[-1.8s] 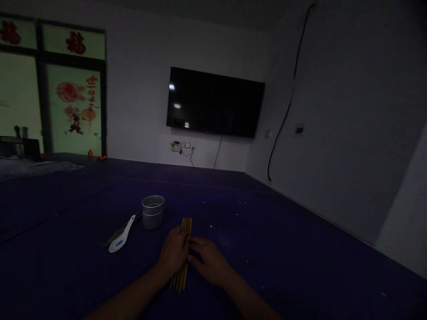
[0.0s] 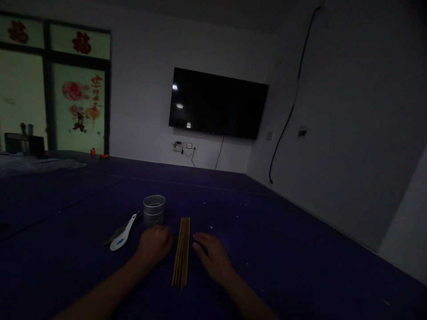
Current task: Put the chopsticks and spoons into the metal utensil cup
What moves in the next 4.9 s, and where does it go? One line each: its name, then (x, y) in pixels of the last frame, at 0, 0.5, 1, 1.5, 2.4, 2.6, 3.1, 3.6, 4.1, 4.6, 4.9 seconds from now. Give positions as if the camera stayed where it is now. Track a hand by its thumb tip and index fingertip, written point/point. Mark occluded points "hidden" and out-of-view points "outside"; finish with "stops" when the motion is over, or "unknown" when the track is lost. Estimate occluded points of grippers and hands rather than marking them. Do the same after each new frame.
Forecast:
white ceramic soup spoon: (123, 235) (128, 227) (131, 228) (163, 233) (189, 236) (193, 236) (199, 229) (202, 238) (197, 244) stops
left hand: (169, 234)/(169, 239) (135, 223)/(128, 226) (132, 220)/(127, 222) (169, 225)/(170, 226) (195, 239)/(197, 240) (195, 241)/(199, 237) (189, 241)/(196, 229) (189, 246)/(196, 239) stops
right hand: (193, 245)/(191, 238) (198, 237)/(198, 253) (196, 240)/(200, 257) (186, 252)/(187, 245) (197, 251)/(191, 250) (200, 247)/(194, 250) (203, 238)/(197, 235) (201, 236)/(197, 237) (198, 240)/(195, 238) (196, 250)/(193, 245) (195, 251)/(193, 244)

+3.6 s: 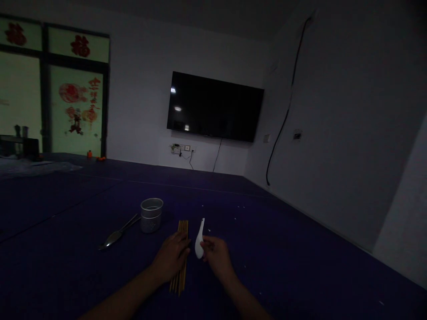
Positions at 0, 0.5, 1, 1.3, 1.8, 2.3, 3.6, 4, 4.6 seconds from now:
white ceramic soup spoon: (199, 241) (195, 247) stops
left hand: (187, 250)/(194, 243) (188, 252)/(196, 246) (188, 250)/(197, 244) (188, 250)/(196, 243) (187, 247)/(195, 242) (151, 239)/(150, 245) (117, 232)/(120, 237) (116, 233)/(120, 237) (110, 220)/(116, 209)
right hand: (199, 239)/(195, 240) (196, 243)/(193, 242) (194, 254)/(191, 249) (193, 255)/(191, 248) (193, 252)/(191, 242) (194, 248)/(192, 242) (194, 247)/(191, 243) (194, 248)/(192, 243) (195, 244)/(192, 238)

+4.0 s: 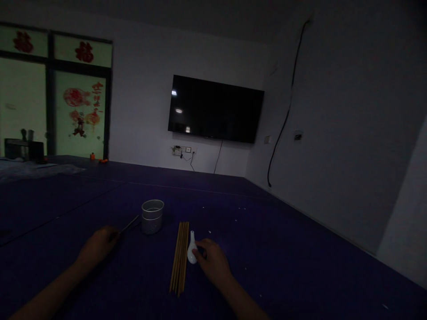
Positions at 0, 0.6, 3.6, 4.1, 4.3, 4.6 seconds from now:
metal spoon: (122, 231) (122, 232) (202, 247) stops
left hand: (117, 235)/(121, 239) (112, 222)/(118, 211) unknown
right hand: (195, 250)/(192, 245) (196, 246)/(193, 240) (206, 245)/(200, 249) stops

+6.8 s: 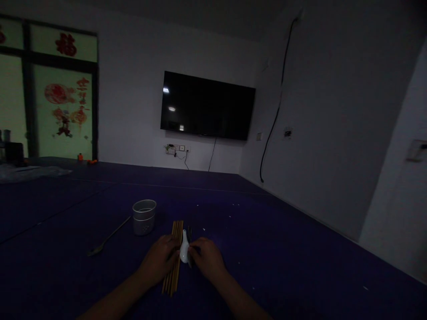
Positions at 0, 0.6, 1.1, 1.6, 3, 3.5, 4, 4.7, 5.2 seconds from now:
long metal spoon: (109, 236) (109, 236) (109, 236) (109, 236) hidden hidden (205, 239) (207, 235) (207, 229)
left hand: (179, 252)/(185, 250) (180, 254)/(188, 247) (184, 254)/(186, 247) (180, 253)/(185, 241) unknown
right hand: (191, 248)/(187, 250) (192, 247)/(187, 249) (190, 249)/(187, 247) (193, 248)/(187, 242) (193, 243)/(190, 238) (192, 241)/(188, 236) (199, 239)/(188, 232) (206, 234)/(195, 243) (197, 234)/(191, 231)

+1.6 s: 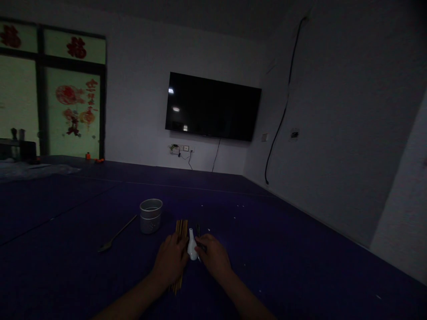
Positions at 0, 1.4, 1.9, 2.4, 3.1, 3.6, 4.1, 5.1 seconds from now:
long metal spoon: (117, 234) hidden hidden (212, 240) (214, 236) (213, 229) (212, 218) (209, 246)
right hand: (198, 248)/(192, 242) (198, 243)/(195, 238) (198, 241)/(194, 236) (205, 239)/(194, 232) (213, 234)/(201, 243) (203, 234)/(196, 231) (207, 230)/(207, 218) (210, 243)/(206, 251)

